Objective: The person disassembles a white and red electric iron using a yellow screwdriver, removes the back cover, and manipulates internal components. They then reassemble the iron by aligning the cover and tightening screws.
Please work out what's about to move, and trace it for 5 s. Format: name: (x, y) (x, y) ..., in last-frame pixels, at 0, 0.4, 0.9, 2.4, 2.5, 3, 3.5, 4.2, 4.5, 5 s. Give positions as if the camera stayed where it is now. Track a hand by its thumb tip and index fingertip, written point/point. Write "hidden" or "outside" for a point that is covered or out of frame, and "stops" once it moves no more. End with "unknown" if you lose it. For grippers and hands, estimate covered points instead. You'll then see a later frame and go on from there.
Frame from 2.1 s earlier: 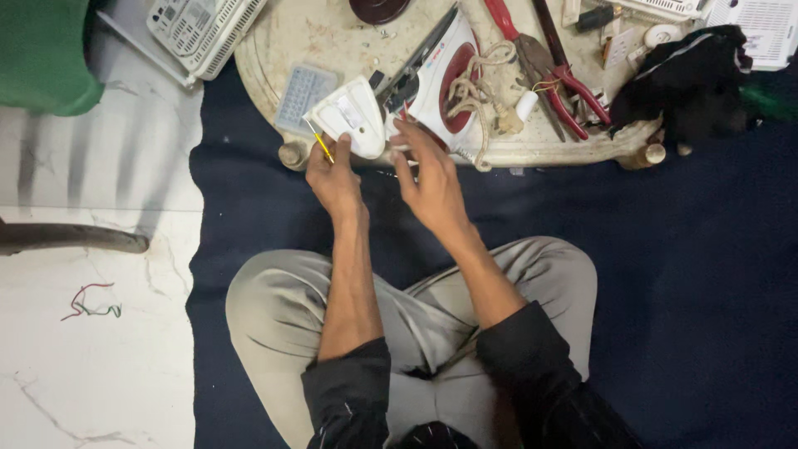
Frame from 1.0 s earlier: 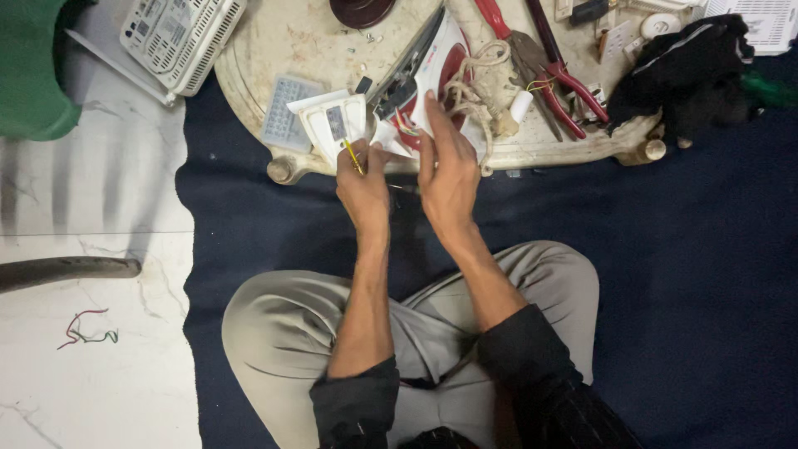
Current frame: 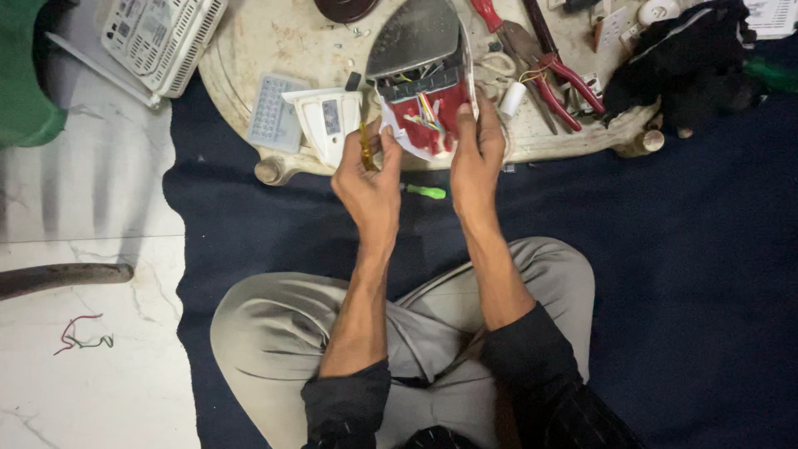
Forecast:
white and red electric iron: (420, 75) (417, 67) (407, 75) (411, 73) (414, 75) (429, 78) (399, 78) (376, 91) (379, 90) (369, 101)
yellow screwdriver: (365, 141) (346, 144) (353, 139) (352, 149) (356, 147) (370, 150) (350, 131) (324, 132) (322, 131) (321, 122)
left hand: (385, 133)/(374, 121) (378, 128)/(368, 114) (381, 125)/(364, 113) (374, 126)/(366, 112) (378, 134)/(370, 116) (393, 136)/(376, 113) (383, 113)/(347, 88) (349, 115)/(331, 108) (357, 120)/(336, 115) (389, 111)/(323, 131)
right hand: (465, 106)/(456, 89) (467, 109)/(465, 83) (461, 116)/(462, 88) (467, 120)/(475, 83) (468, 120)/(476, 80) (477, 127)/(468, 96) (454, 121)/(444, 92) (430, 120)/(416, 100) (432, 120)/(419, 100) (413, 135)/(407, 108)

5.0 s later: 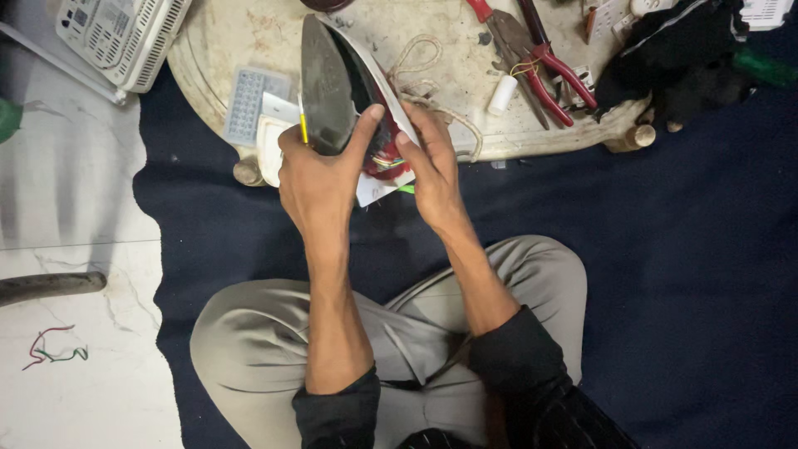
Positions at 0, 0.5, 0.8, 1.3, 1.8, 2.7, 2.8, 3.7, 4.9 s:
white and red electric iron: (355, 102) (362, 97) (360, 76) (408, 87) (411, 100) (429, 133) (425, 133) (435, 130) (435, 122)
yellow screwdriver: (303, 126) (314, 122) (310, 124) (356, 151) (364, 121) (390, 137) (383, 139) (381, 143) (376, 145)
left hand: (377, 114)/(307, 134) (363, 107)/(332, 125) (372, 122)/(322, 116) (432, 175)/(346, 114) (453, 147)/(345, 72) (447, 171)/(390, 96) (445, 168)/(388, 95) (445, 171)/(398, 81) (443, 166)/(398, 87)
right hand: (404, 138)/(397, 107) (415, 141)/(410, 99) (423, 131)/(429, 92) (448, 112)/(469, 49) (442, 125)/(467, 82) (441, 154)/(463, 88) (440, 156)/(439, 93) (439, 180)/(464, 78) (458, 116)/(450, 72)

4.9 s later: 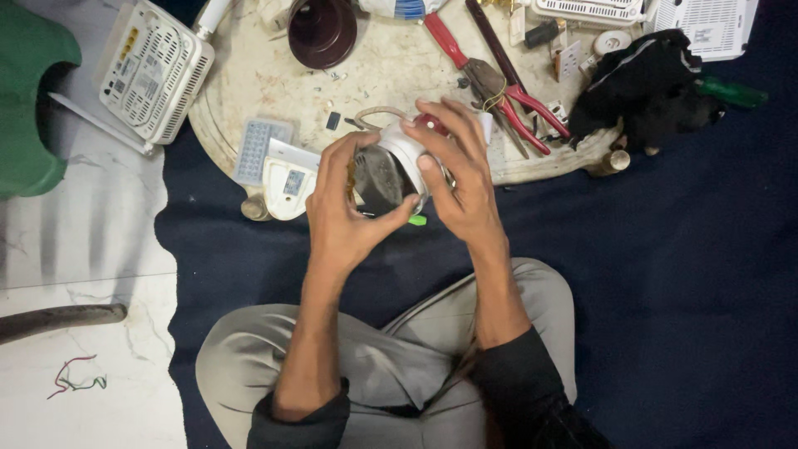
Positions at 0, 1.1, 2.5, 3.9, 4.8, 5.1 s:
white and red electric iron: (399, 162) (397, 163) (369, 164) (353, 139) (388, 129) (395, 124)
yellow screwdriver: (352, 183) (352, 183) (303, 191) (322, 175) (331, 182) (345, 157)
left hand: (413, 199)/(366, 136) (418, 189)/(360, 147) (348, 179)/(303, 136) (363, 169)/(319, 122) (382, 164)/(332, 130) (397, 170)/(347, 125)
right hand: (418, 156)/(407, 121) (432, 144)/(423, 122) (401, 189)/(410, 146) (413, 168)/(418, 136) (402, 186)/(437, 151) (414, 181)/(437, 137)

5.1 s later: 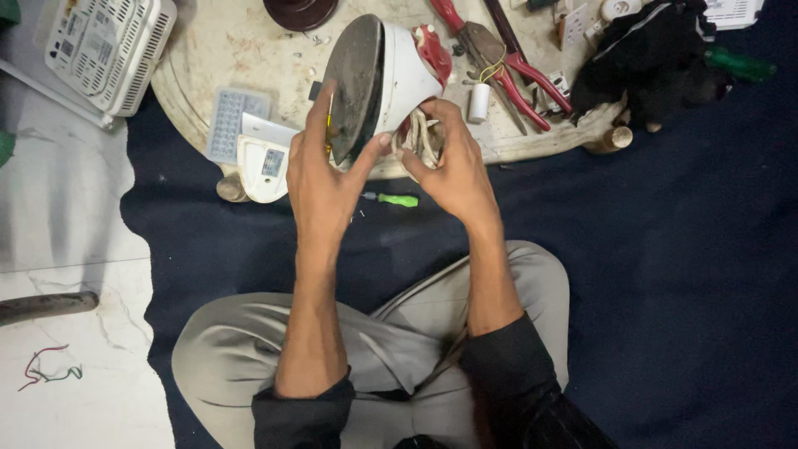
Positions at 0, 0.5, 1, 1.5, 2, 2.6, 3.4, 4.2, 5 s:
white and red electric iron: (384, 90) (384, 80) (383, 88) (388, 95) (400, 112) (387, 147) (386, 168) (391, 176) (394, 180)
yellow screwdriver: (328, 127) (331, 127) (325, 115) (330, 116) (342, 112) (329, 142) (340, 159) (345, 167) (351, 171)
left hand: (386, 143)/(329, 90) (381, 134)/(335, 99) (394, 142)/(330, 65) (389, 150)/(343, 89) (415, 167)/(344, 77) (414, 193)/(330, 129) (414, 196)/(330, 145) (413, 206)/(342, 148) (417, 209)/(345, 155)
right hand: (405, 154)/(431, 104) (408, 151)/(430, 106) (399, 145)/(433, 96) (386, 142)/(451, 54) (421, 146)/(468, 96) (420, 139)/(440, 80) (415, 141)/(409, 102) (413, 146)/(409, 106) (418, 146)/(414, 113)

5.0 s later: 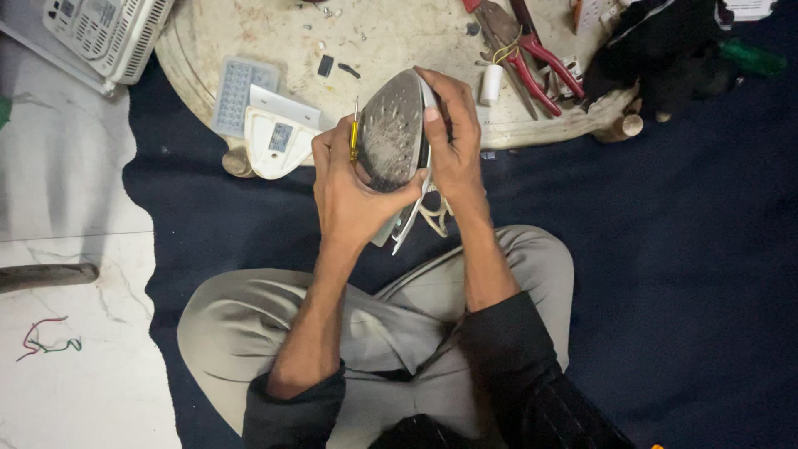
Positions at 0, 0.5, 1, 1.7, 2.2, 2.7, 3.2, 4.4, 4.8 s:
white and red electric iron: (399, 143) (400, 145) (405, 146) (403, 149) (398, 149) (395, 144) (395, 134) (404, 131) (412, 115)
yellow screwdriver: (354, 132) (357, 133) (365, 125) (363, 132) (355, 132) (353, 130) (355, 151) (364, 126) (340, 137)
left hand: (421, 175)/(348, 115) (415, 170)/(361, 102) (432, 160)/(366, 99) (429, 160)/(358, 108) (425, 159)/(352, 113) (410, 143)/(348, 100) (403, 187)/(361, 128) (372, 123)/(365, 116) (394, 153)/(346, 117)
right hand: (426, 108)/(423, 73) (425, 108)/(427, 73) (430, 112)/(425, 76) (427, 116)/(434, 90) (424, 116)/(435, 94) (420, 120)/(420, 96) (411, 113)/(426, 87) (419, 190)/(421, 107) (438, 138)/(451, 83)

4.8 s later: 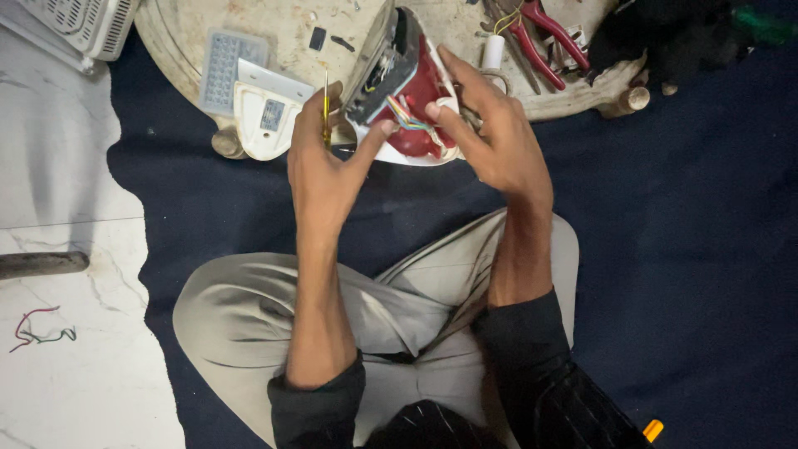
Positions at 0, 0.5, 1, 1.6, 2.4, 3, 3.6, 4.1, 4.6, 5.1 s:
yellow screwdriver: (327, 110) (342, 112) (348, 119) (371, 113) (376, 124) (368, 123) (352, 137) (365, 109) (375, 106) (404, 124)
left hand: (385, 126)/(332, 87) (406, 132)/(343, 79) (397, 133)/(349, 84) (385, 121)/(373, 97) (399, 135)/(387, 114) (404, 119)/(376, 117) (394, 128)/(379, 126) (407, 114)/(362, 87) (413, 113)/(381, 79) (408, 120)/(389, 96)
right hand: (432, 109)/(446, 47) (453, 98)/(470, 33) (448, 98)/(460, 38) (429, 101)/(448, 37) (429, 107)/(443, 45) (424, 117)/(432, 53) (422, 120)/(418, 81) (428, 113)/(442, 112) (448, 106)/(443, 96) (427, 98)/(428, 89)

